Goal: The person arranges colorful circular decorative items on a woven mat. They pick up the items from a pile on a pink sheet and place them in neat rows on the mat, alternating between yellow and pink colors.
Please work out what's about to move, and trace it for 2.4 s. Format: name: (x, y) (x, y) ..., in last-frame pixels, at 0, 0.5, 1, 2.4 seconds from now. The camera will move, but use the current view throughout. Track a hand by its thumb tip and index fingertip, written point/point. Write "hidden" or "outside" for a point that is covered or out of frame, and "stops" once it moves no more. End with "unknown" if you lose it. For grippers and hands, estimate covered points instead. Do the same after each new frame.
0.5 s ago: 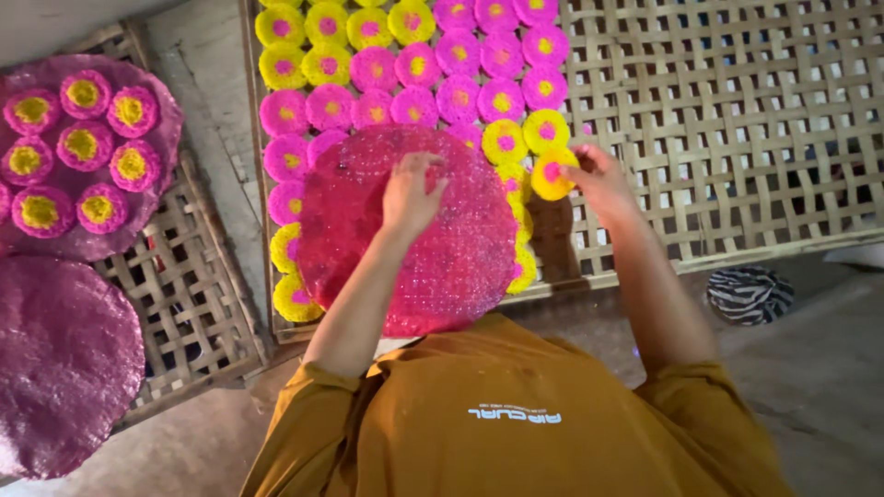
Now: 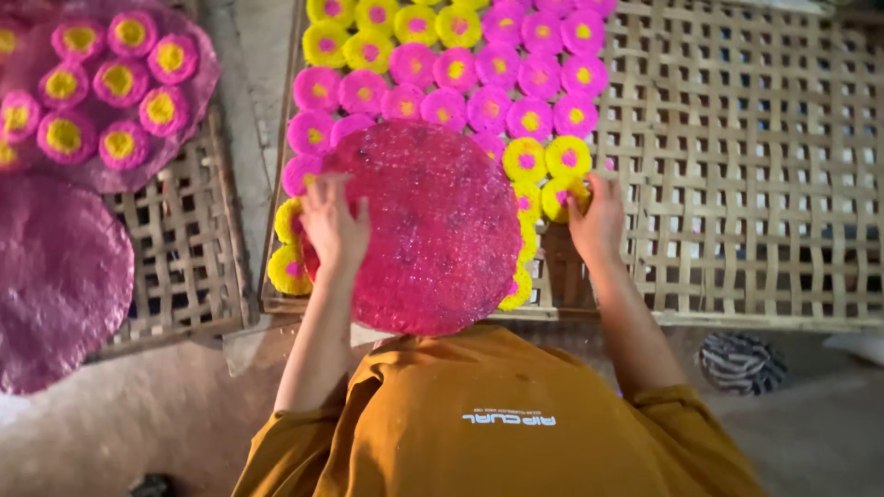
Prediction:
round bright pink mesh sheet: (414, 228) (381, 227) (101, 282) outside
yellow disc with pink center: (564, 199) (543, 238) (543, 238) hidden
left hand: (367, 203)/(351, 179) (285, 202)/(273, 193) outside outside
right hand: (572, 198)/(589, 178) (546, 210)/(557, 195) (457, 235)/(458, 230) (205, 197)/(211, 185)

